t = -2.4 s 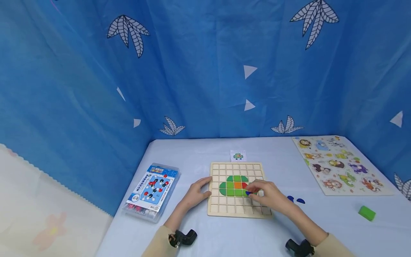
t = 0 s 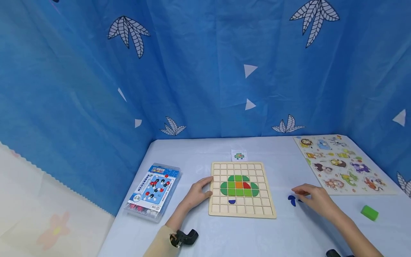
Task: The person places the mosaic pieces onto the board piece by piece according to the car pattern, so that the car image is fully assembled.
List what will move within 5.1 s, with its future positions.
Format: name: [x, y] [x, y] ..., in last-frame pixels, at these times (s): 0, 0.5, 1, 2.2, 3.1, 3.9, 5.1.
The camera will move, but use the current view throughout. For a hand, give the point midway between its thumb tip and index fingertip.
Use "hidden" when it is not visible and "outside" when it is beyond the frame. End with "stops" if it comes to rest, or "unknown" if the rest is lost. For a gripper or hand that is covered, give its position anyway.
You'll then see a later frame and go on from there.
blue semicircle mosaic piece: [301, 201] [301, 200] [302, 199] [236, 189] [231, 199] stops
right hand: [296, 196] [296, 199] [301, 201] [237, 190] [230, 199] [289, 192] [286, 197]

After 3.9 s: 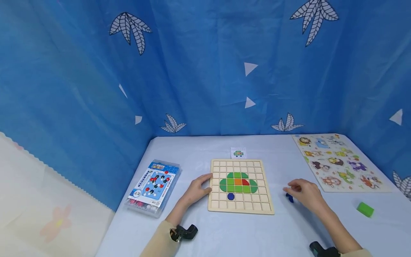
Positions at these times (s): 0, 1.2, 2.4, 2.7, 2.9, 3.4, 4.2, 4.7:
blue semicircle mosaic piece: [288, 196] [286, 192] [246, 197] stops
blue semicircle mosaic piece: [291, 200] [291, 200] [291, 200] [291, 200] [291, 200] [291, 200] [290, 198] [266, 191]
right hand: [287, 190] [284, 194] [244, 201] [244, 201] [245, 201] [248, 199] [289, 200] [270, 193]

